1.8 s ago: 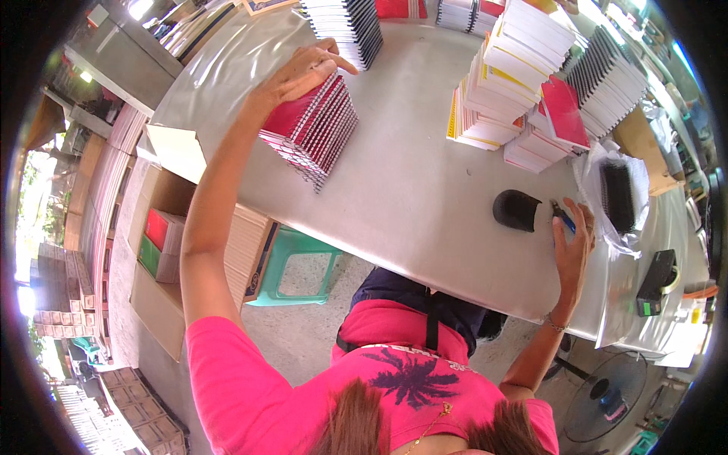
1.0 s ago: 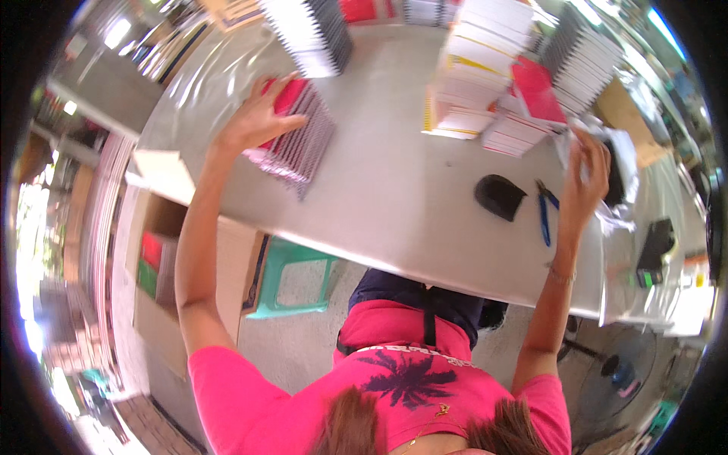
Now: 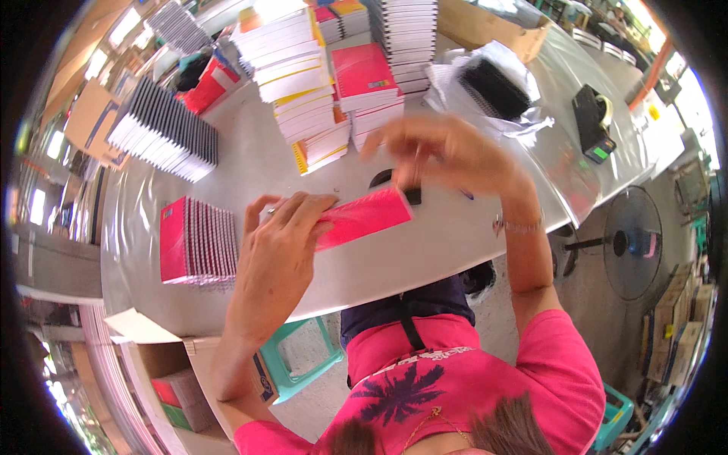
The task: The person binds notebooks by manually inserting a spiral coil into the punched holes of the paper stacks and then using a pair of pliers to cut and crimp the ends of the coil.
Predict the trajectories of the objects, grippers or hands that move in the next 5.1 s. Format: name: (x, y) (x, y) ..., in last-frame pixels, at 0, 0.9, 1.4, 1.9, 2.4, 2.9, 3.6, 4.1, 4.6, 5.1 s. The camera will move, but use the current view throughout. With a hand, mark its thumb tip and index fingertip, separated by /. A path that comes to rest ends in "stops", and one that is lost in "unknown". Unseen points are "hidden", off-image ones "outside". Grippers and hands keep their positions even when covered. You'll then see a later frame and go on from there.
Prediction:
black rubber pad: (396, 185) (396, 185) (396, 185) (396, 185) (396, 185) (396, 185) (382, 193) (373, 219) (385, 206) (364, 226)
pink notebook: (358, 217) (332, 243) (334, 245) (334, 244) (333, 241) (334, 238) (325, 235) (328, 236) (344, 232) (338, 227)
black spiral coil: hidden (485, 88) (397, 202) (400, 217) (397, 208) (397, 213) (394, 238) (379, 241) (411, 237) (399, 245)
left hand: (322, 225)/(327, 203) (369, 238)/(332, 230) (365, 236)/(332, 231) (362, 236)/(333, 230) (354, 231)/(332, 229) (341, 237)/(313, 223) (344, 248)/(307, 229) (346, 244)/(304, 227) (360, 244)/(317, 224) (357, 243)/(316, 225)
right hand: (397, 164)/(374, 152) (486, 73)/(483, 68) (392, 209)/(380, 199) (390, 226)/(379, 217) (372, 221)/(373, 212) (365, 225)/(365, 218) (385, 226)/(382, 187) (376, 249)/(370, 221) (409, 229)/(382, 209) (395, 255)/(369, 226)

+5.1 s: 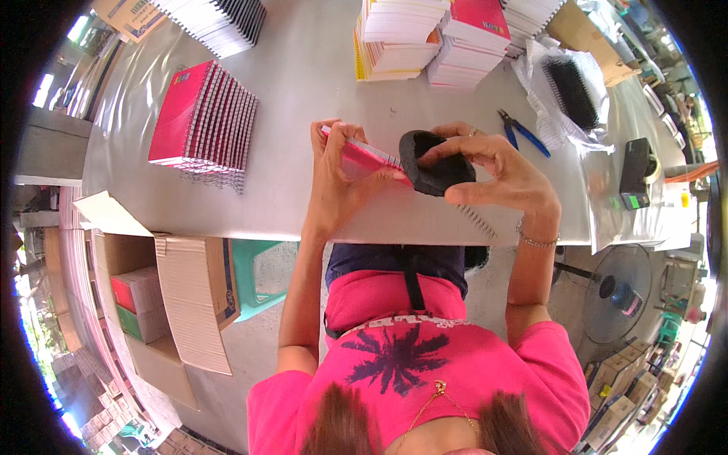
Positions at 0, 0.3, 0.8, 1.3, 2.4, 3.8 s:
blue-handled cutting pliers: (519, 131) (519, 131) (519, 131) (519, 131) (535, 149) (384, 232)
black rubber pad: (436, 164) (433, 161) (424, 139) (403, 174) (435, 127) (435, 127)
pink notebook: (369, 156) (369, 159) (379, 174) (358, 166) (403, 162) (396, 161)
black spiral coil: (446, 198) (430, 187) (416, 187) (400, 188) (418, 148) (398, 141)
left hand: (399, 179)/(363, 143) (397, 179)/(364, 140) (406, 197)/(351, 142) (399, 184)/(339, 122) (381, 160)/(379, 145) (357, 175)/(359, 159)
right hand: (458, 209)/(430, 166) (453, 203)/(427, 165) (419, 168)/(414, 136) (414, 215)/(395, 170) (533, 143)/(541, 123) (413, 228)/(373, 206)

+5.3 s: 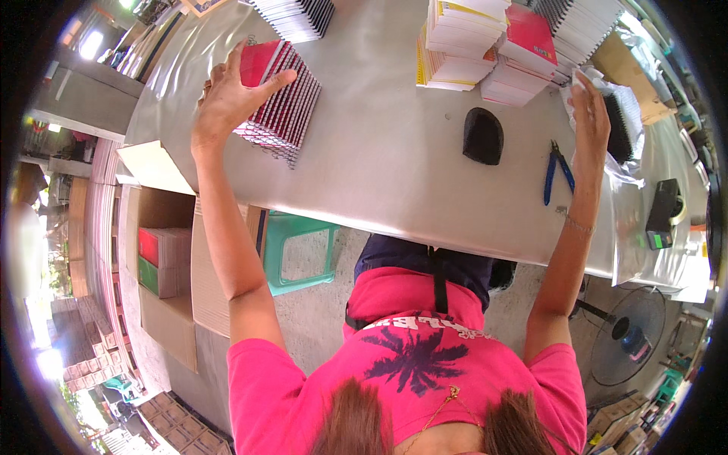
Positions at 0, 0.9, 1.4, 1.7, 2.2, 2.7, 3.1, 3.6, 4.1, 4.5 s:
pink notebook: (530, 35) (559, 46) (479, 151) (435, 172) (434, 174) (433, 169) (433, 169) (433, 166) (435, 162) (425, 163)
black spiral coil: hidden hidden hidden (600, 118) (542, 157) (512, 184) (507, 187) (504, 183) (502, 171) (493, 196)
left hand: (288, 74)/(239, 44) (446, 84)/(434, 30) (440, 144)/(449, 121) (425, 180)/(432, 162) (473, 192)/(447, 168) (468, 189)/(447, 166) (468, 188)/(449, 165) (464, 185)/(448, 163) (448, 168)/(426, 128) (444, 184)/(414, 151)
right hand: (577, 85)/(575, 76) (568, 61)/(563, 56) (599, 113)/(605, 105) (585, 119)/(587, 112) (536, 161)/(528, 144) (500, 190)/(495, 169) (495, 193)/(493, 176) (493, 190)/(494, 176) (486, 176)/(490, 168) (473, 196)/(475, 176)

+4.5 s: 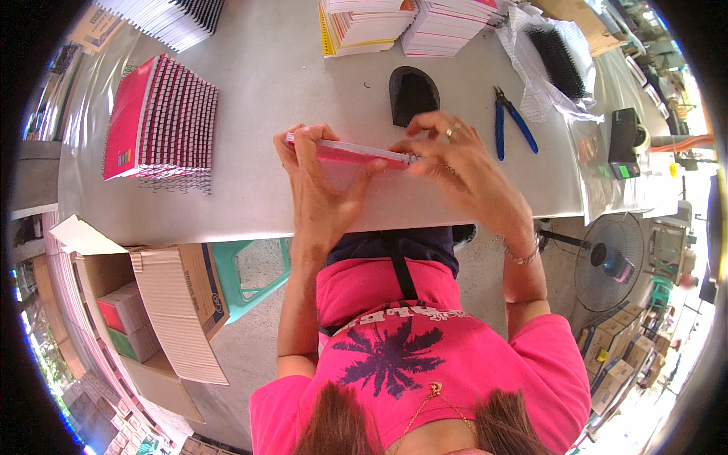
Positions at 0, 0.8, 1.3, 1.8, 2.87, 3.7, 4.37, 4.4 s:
black rubber pad: (414, 97) (442, 166) (425, 126) (429, 146) (391, 141) (386, 127) (411, 83) (411, 83)
pink notebook: (347, 151) (343, 154) (353, 156) (354, 158) (351, 158) (368, 159) (398, 141) (397, 142)
black spiral coil: (438, 167) (450, 194) (441, 192) (436, 180) (404, 173) (394, 167) (413, 126) (414, 129)
left hand: (377, 165)/(332, 138) (375, 168)/(326, 128) (377, 171)/(320, 124) (382, 174)/(312, 110) (378, 175)/(322, 108) (392, 180)/(337, 111) (367, 138)/(354, 124) (365, 139)/(354, 126)
right hand: (414, 172)/(412, 149) (467, 186)/(422, 150) (416, 161)/(425, 110) (441, 179)/(412, 141) (408, 200)/(376, 147) (401, 173)/(375, 137) (494, 127)/(520, 106) (497, 129)/(521, 109)

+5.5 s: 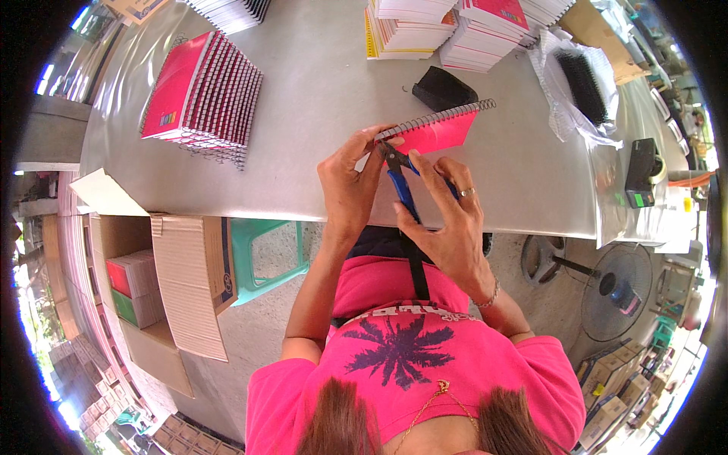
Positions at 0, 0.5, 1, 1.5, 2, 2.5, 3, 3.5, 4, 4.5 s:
blue-handled cutting pliers: (408, 176) (410, 196) (526, 129) (527, 126) (529, 127) (528, 126) (534, 132) stops
pink notebook: (432, 133) (430, 132) (178, 41) (148, 89) (170, 81) (177, 74) stops
pink notebook: (495, 11) (495, 11) (495, 11) (495, 11) (495, 11) (495, 11) (495, 11) outside (469, 64) (388, 123)
black spiral coil: (437, 117) (434, 118) (102, 56) (160, 75) (186, 81) (189, 76) (197, 72) stops
left hand: (376, 146)/(387, 125) (372, 152)/(381, 130) (140, 64)/(146, 50) (165, 29)/(195, 22) (218, 65)/(203, 32) (227, 76)/(195, 27) (222, 76)/(193, 26) (332, 32)/outside (417, 63)/(419, 46) (409, 140)/(395, 115)
right hand: (404, 206)/(415, 153) (438, 192)/(396, 186) (523, 144)/(533, 118) (524, 139)/(535, 117) (525, 142)/(536, 119) (524, 142)/(536, 120) (550, 58)/(542, 50) (517, 13)/(520, 12) (524, 70)/(518, 57) (569, 76)/(570, 70)

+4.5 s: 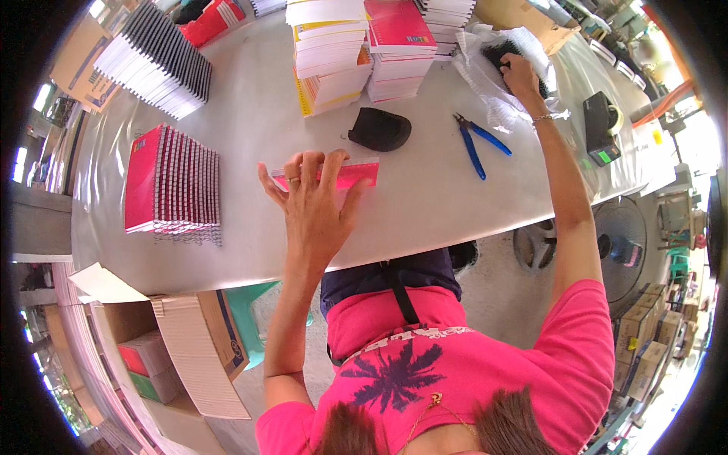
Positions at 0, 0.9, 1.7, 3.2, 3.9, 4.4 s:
pink notebook: (330, 177) (332, 177) (331, 176) (331, 172) (318, 195) (331, 199)
black spiral coil: (514, 68) (420, 145) (415, 148) (416, 145) (416, 199) (416, 206)
left hand: (358, 183)/(340, 164) (376, 169)/(348, 159) (374, 169)/(349, 153) (352, 170)/(313, 153) (335, 199)/(303, 182) (350, 204)/(303, 175)
right hand: (503, 66)/(503, 60) (411, 156)/(399, 142) (395, 159)/(397, 149) (365, 160)/(369, 148) (384, 145)/(383, 125) (386, 168)/(388, 141)

